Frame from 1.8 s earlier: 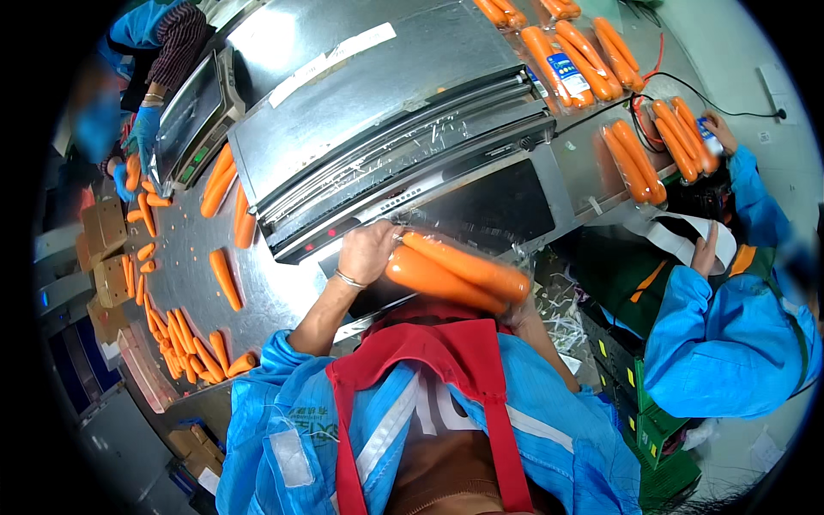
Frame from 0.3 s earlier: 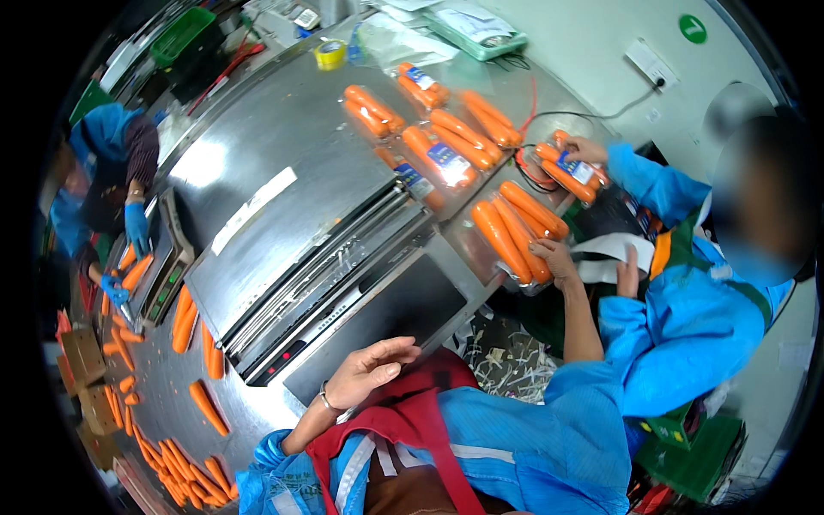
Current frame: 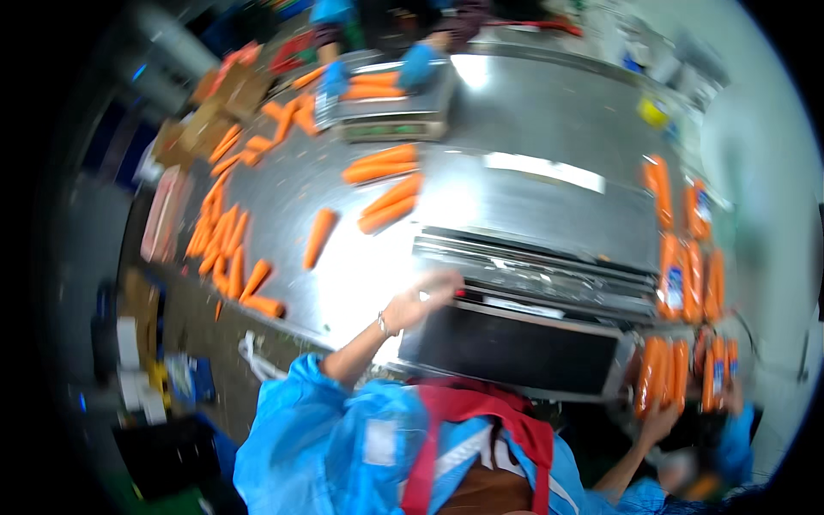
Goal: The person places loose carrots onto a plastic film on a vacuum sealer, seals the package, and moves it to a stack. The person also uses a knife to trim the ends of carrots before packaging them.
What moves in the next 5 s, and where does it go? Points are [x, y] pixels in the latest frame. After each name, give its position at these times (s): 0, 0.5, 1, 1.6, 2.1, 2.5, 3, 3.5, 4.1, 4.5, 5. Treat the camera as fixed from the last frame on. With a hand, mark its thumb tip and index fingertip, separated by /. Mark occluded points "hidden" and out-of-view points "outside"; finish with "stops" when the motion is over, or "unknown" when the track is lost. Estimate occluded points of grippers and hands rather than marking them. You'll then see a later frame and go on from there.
pair of carrots on a clear tray: [389, 203] [402, 197] [507, 175] [524, 222] [524, 222] [524, 222] [513, 338] [502, 340] [508, 405] [477, 434] [489, 419]
left hand: [444, 296]/[450, 280] [397, 226]/[391, 184] [479, 209]/[497, 154] [412, 246]/[438, 243] [405, 180]/[412, 181] [448, 179]/[485, 172] [428, 298]/[433, 313] [438, 312]/[435, 318] [489, 336]/[486, 335] [457, 405]/[490, 403] [454, 381]/[487, 384]
right hand: [658, 393]/[669, 397] [642, 409]/[645, 408] [623, 364]/[621, 359] [621, 292]/[603, 283] [668, 236]/[668, 237] [598, 197]/[587, 179] [597, 321]/[581, 341] [573, 340]/[570, 348] [532, 394]/[516, 388] [486, 404]/[473, 393] [519, 443]/[514, 409]

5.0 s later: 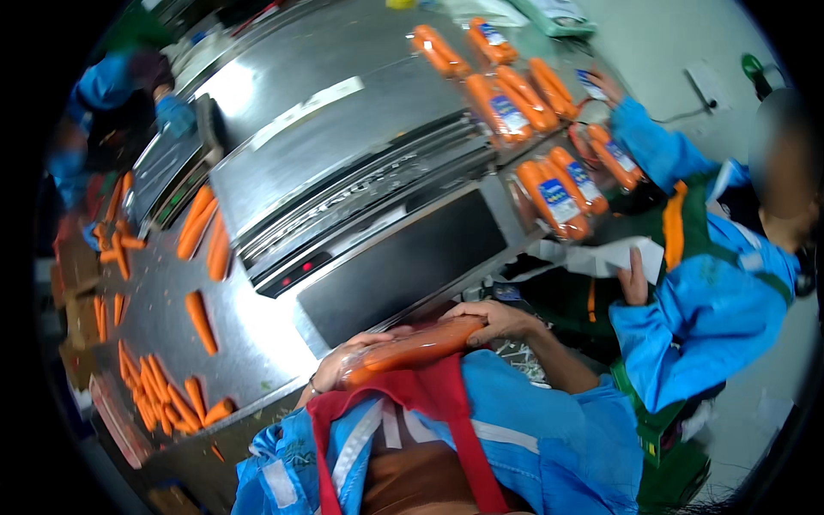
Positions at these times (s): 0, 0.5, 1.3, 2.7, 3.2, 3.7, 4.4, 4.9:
pair of carrots on a clear tray: [412, 348] [541, 217] stops
pair of carrots on a clear tray: [219, 247] [219, 247] [219, 247] [219, 247] [219, 247] [237, 218] [271, 144] [309, 157]
left hand: [353, 336]/[391, 318] [464, 315]/[481, 292] [442, 301]/[458, 278] [224, 315]/[207, 311] [210, 286]/[188, 290] [252, 239]/[231, 213] [264, 189]/[259, 130] [296, 202]/[290, 150]
right hand: [465, 347]/[440, 320] [570, 247]/[556, 240] [567, 236]/[560, 234] [480, 326]/[478, 328] [506, 316]/[507, 320] [500, 347]/[500, 352] [476, 321]/[473, 322] [479, 193]/[472, 189]

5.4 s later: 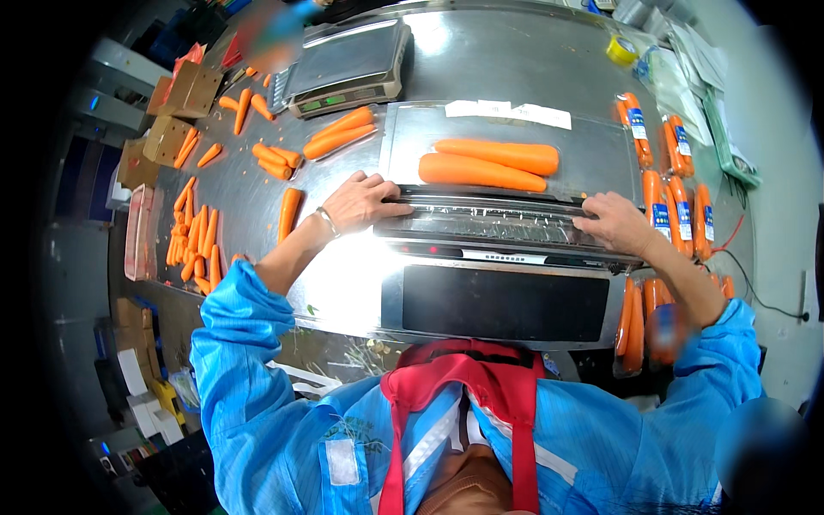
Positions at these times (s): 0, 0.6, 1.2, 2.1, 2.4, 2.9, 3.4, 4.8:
pair of carrots on a clear tray: [488, 165] [488, 165] [492, 245] [497, 328] [485, 342] [476, 371] [459, 353] [707, 228]
left hand: [385, 215]/[407, 208] [362, 101]/[375, 85] [397, 225]/[417, 225] [437, 276]/[425, 284] [447, 279]/[440, 289] [452, 334]/[456, 331] [422, 314]/[431, 309] [395, 242]/[393, 235]
right hand: [595, 229]/[585, 225] [633, 112]/[628, 100] [587, 224]/[577, 246] [571, 342]/[562, 350] [527, 342]/[505, 334] [478, 377]/[465, 372] [490, 378]/[486, 350] [720, 234]/[716, 243]

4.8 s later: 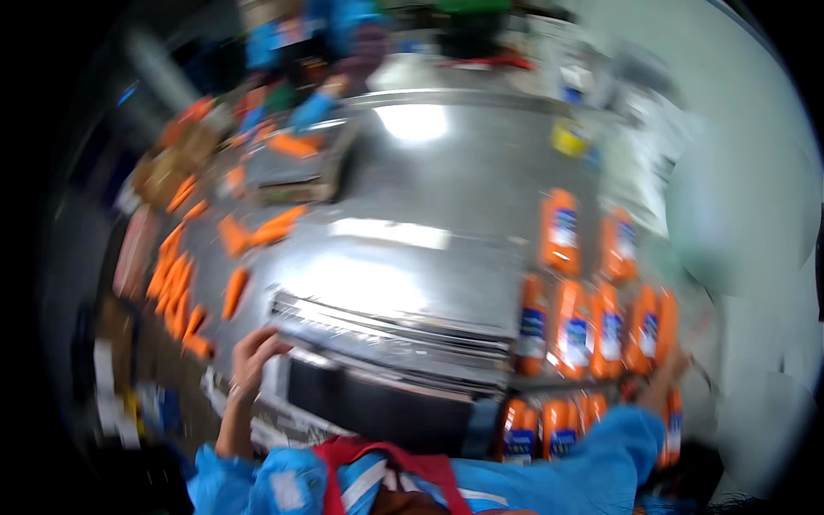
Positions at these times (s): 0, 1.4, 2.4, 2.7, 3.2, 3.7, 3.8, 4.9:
pair of carrots on a clear tray: [279, 225] [311, 258] [372, 279] stops
left hand: [271, 339]/[277, 332] [303, 283]/[299, 246] [344, 305]/[368, 252] [288, 294]/[296, 264] [334, 293]/[347, 250] [273, 292]/[286, 286] [272, 300]/[286, 299] [289, 222]/[305, 211]
right hand: [678, 334]/[675, 343] [494, 438]/[496, 434] [504, 418]/[503, 412] [480, 359]/[463, 345] [452, 362]/[453, 354] [507, 367]/[502, 357] [510, 361]/[499, 350] [469, 246]/[455, 223]

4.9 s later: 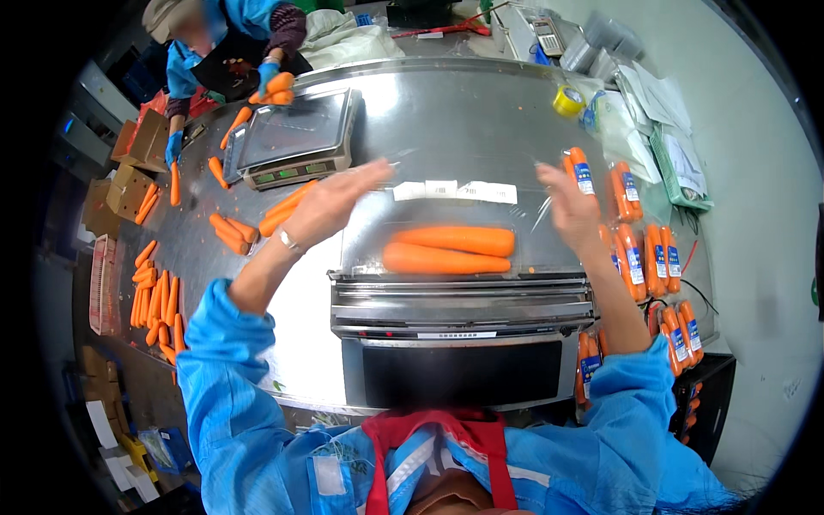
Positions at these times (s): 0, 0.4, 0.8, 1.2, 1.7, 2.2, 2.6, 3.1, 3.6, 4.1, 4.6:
pair of carrots on a clear tray: [449, 250] [446, 254] [445, 390] [439, 380] [449, 398] [409, 449] [388, 427] [514, 390] [708, 297] [687, 315] [701, 328]
left hand: [352, 193]/[380, 176] [375, 238]/[391, 220] [365, 366]/[377, 375] [362, 364]/[373, 371] [406, 352]/[394, 361] [381, 428]/[410, 422] [366, 405]/[392, 402] [490, 357]/[501, 352] [592, 356]/[583, 339] [593, 359]/[580, 342] [480, 376]/[496, 340]
right hand: [551, 197]/[543, 177] [516, 231]/[509, 216] [522, 358]/[511, 374] [512, 376]/[503, 383] [499, 407]/[486, 401] [420, 437]/[408, 430] [410, 452]/[404, 417] [558, 409]/[547, 397] [723, 321]/[720, 318] [714, 320]/[718, 324] [687, 283]/[683, 275]

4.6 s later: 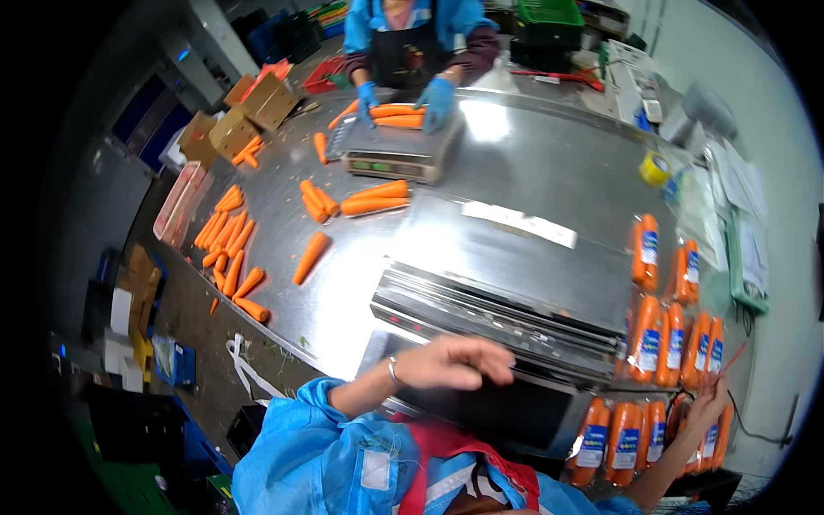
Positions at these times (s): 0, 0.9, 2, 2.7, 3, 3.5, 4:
pair of carrots on a clear tray: [376, 198] [386, 240] [367, 276] stops
pile of loose carrots: [233, 268] [233, 268] [233, 268] [230, 272] [229, 259] [238, 229] [248, 157]
left hand: [477, 383]/[508, 359] [385, 267]/[399, 224] [285, 325]/[268, 312] [229, 304]/[222, 277] [229, 303]/[239, 271] [245, 263]/[251, 239] [222, 203]/[223, 188]
right hand: [723, 379]/[722, 370] [637, 458]/[635, 453] [386, 343]/[382, 320] [272, 312]/[258, 295] [261, 290]/[252, 275] [256, 272]/[248, 253] [238, 249]/[244, 232]

